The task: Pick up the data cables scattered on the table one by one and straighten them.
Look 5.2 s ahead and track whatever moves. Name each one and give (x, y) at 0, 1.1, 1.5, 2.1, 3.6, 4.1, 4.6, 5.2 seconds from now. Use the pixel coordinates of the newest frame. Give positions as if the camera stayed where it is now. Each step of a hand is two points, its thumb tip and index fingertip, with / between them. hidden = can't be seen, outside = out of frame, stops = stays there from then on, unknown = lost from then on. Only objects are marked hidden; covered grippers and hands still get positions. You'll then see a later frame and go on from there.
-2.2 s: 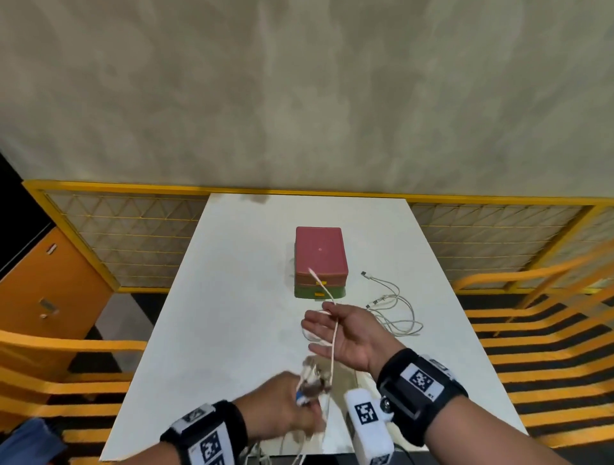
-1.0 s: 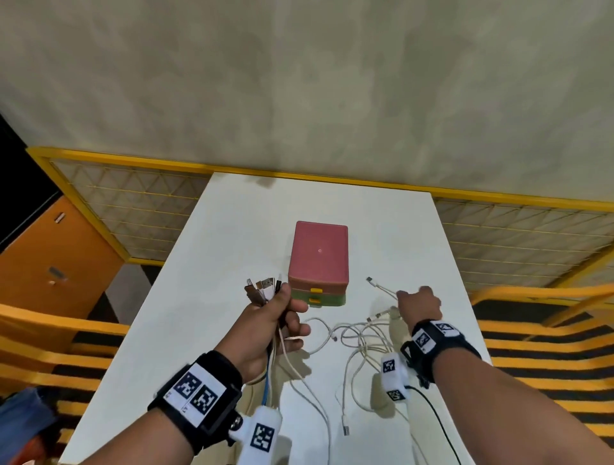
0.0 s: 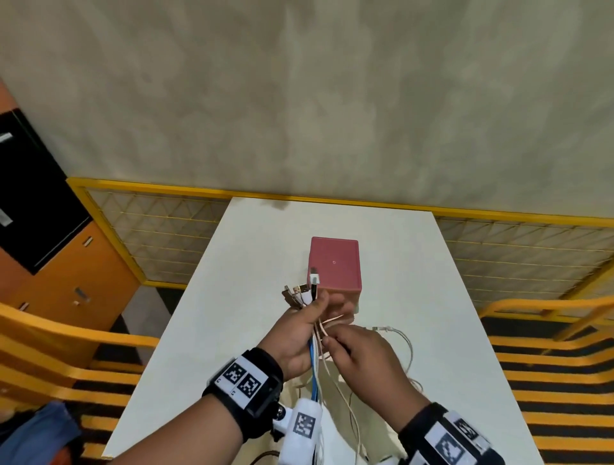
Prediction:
bundle of white and blue data cables: (313, 336) (236, 415) (278, 351) (240, 446) (239, 350) (240, 350) (246, 345) (273, 337)
white data cable: (343, 374) (320, 374) (294, 343) (315, 374) (304, 431) hidden hidden hidden
white data cable: (403, 343) (403, 343) (403, 343) (403, 343) (403, 343) (293, 334) (296, 331) (298, 358)
left hand: (327, 293)/(345, 301) (270, 404)/(267, 421) (306, 354)/(307, 347) (258, 454)/(247, 449) (259, 309)/(272, 324) (262, 316)/(273, 332) (261, 307)/(278, 318) (284, 296)/(300, 303)
right hand: (329, 341)/(325, 345) (340, 303)/(331, 305) (304, 307)/(290, 320) (337, 303)/(332, 302) outside (298, 337)/(304, 343) (299, 330)/(301, 344) (301, 360)/(288, 348)

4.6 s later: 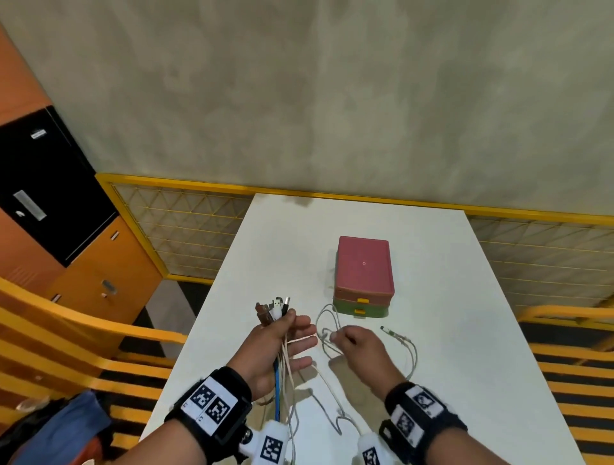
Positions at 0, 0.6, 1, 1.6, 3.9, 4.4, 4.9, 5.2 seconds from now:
bundle of white and blue data cables: (279, 350) (309, 344) (296, 345) (275, 342) hidden (317, 389) (257, 403) (323, 379)
white data cable: (331, 337) (339, 369) (341, 375) (379, 413) hidden (341, 360) (368, 386) (343, 388)
left hand: (293, 311)/(311, 323) (319, 301)/(337, 309) (304, 298)/(317, 306) (281, 284)/(292, 293) unknown
right hand: (332, 335)/(334, 350) (340, 370)/(326, 356) (344, 388)/(351, 397) outside unknown

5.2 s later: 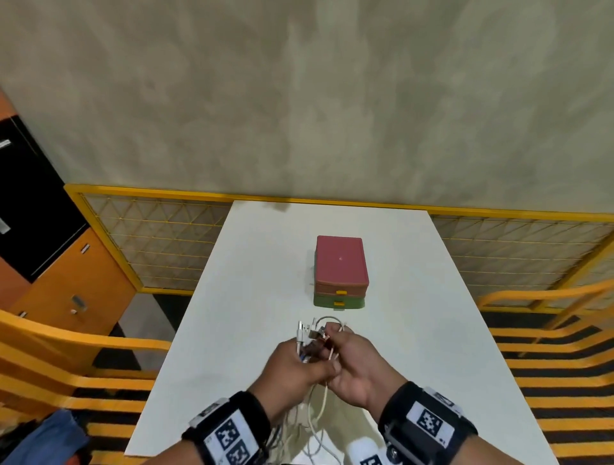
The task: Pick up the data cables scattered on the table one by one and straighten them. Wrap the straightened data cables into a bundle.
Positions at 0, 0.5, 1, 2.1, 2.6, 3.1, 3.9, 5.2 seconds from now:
bundle of white and blue data cables: (309, 357) (301, 400) (277, 373) (269, 278) (286, 296) (280, 294) (300, 320) (320, 382)
white data cable: (327, 360) (346, 358) (349, 440) hidden hidden hidden hidden hidden
left hand: (338, 367)/(328, 362) (322, 428)/(310, 416) (296, 320)/(304, 332) (290, 197)/(297, 232) (312, 227)/(323, 264) (309, 217)/(315, 255) (318, 256)/(336, 276) (320, 398)/(322, 433)
right hand: (324, 330)/(320, 328) (345, 312)/(338, 311) outside (324, 422)/(324, 437) (293, 391)/(298, 409) (338, 387)/(343, 385) (294, 345)/(290, 339) (324, 370)/(310, 369)

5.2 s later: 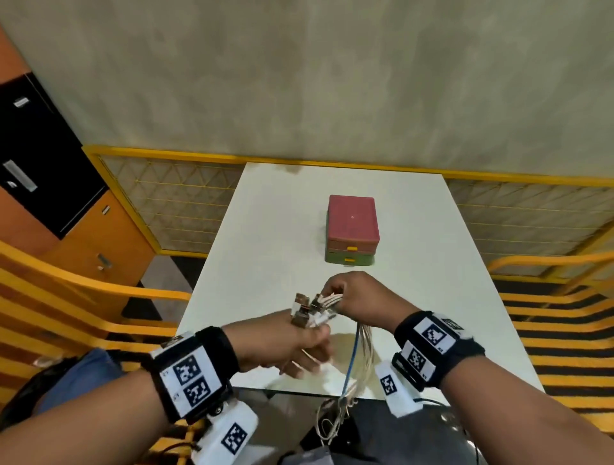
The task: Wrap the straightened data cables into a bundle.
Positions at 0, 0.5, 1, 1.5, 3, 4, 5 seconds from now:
bundle of white and blue data cables: (331, 316) (321, 271) (297, 265) (292, 267) (313, 310) (298, 255) (302, 304)
left hand: (331, 327)/(333, 356) (322, 284)/(325, 240) (292, 240)/(316, 234) (312, 238)/(322, 228) (328, 330)/(324, 328) (314, 240)/(331, 236) (321, 285)/(322, 303)
right hand: (335, 308)/(322, 307) (316, 264)/(322, 265) (302, 264)/(299, 247) (306, 280)/(298, 272) (321, 307)/(320, 306) (301, 283)/(321, 264) (333, 316)/(347, 312)

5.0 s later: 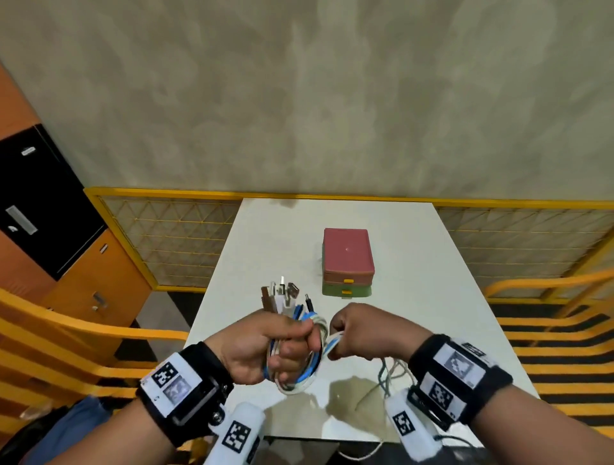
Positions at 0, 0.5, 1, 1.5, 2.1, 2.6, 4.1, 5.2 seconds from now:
bundle of white and blue data cables: (299, 345) (302, 298) (291, 285) (283, 282) (314, 288) (334, 330) (336, 314) (319, 284)
left hand: (316, 326)/(319, 344) (309, 297)/(312, 302) (316, 274)/(321, 268) (277, 248)/(281, 261) (319, 267)/(320, 286) (343, 306)/(335, 324) (348, 301)/(355, 284) (312, 264)/(329, 259)
right hand: (331, 355)/(345, 350) (322, 318)/(326, 319) (298, 326)/(290, 294) (321, 328)/(320, 335) (336, 286)/(314, 302) (335, 288)/(318, 271) (337, 292)/(328, 273) (333, 340)/(316, 340)

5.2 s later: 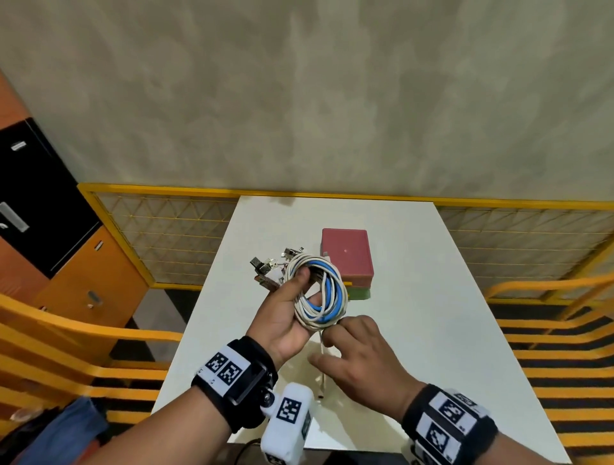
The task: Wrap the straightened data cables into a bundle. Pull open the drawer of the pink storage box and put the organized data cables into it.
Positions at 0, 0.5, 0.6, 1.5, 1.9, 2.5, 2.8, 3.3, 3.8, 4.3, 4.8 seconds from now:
bundle of white and blue data cables: (315, 290) (312, 328) (316, 338) (339, 336) (340, 321) (290, 316) (288, 318) (311, 329) (341, 301) (352, 303) (354, 309)
pink storage box drawer: (357, 282) (357, 282) (357, 282) (357, 282) (357, 282) (346, 281) (347, 282) (349, 300) (357, 284) stops
left hand: (307, 270)/(325, 266) (316, 315)/(323, 306) (320, 323)/(325, 313) (348, 322)/(352, 317) (351, 307)/(349, 305) (297, 301)/(304, 304) (295, 306)/(301, 309) (318, 317)/(322, 316) (347, 291)/(351, 292) (365, 283)/(358, 294) (343, 276)/(339, 285)
right hand: (329, 349)/(311, 350) (358, 310)/(354, 303) (355, 313)/(360, 300) (346, 310)/(332, 310) (350, 279)/(331, 304) (348, 286)/(352, 288) (348, 288)/(348, 290) (350, 318)/(345, 322) (365, 278)/(358, 279) (366, 293)/(354, 294) (367, 288)/(360, 295)

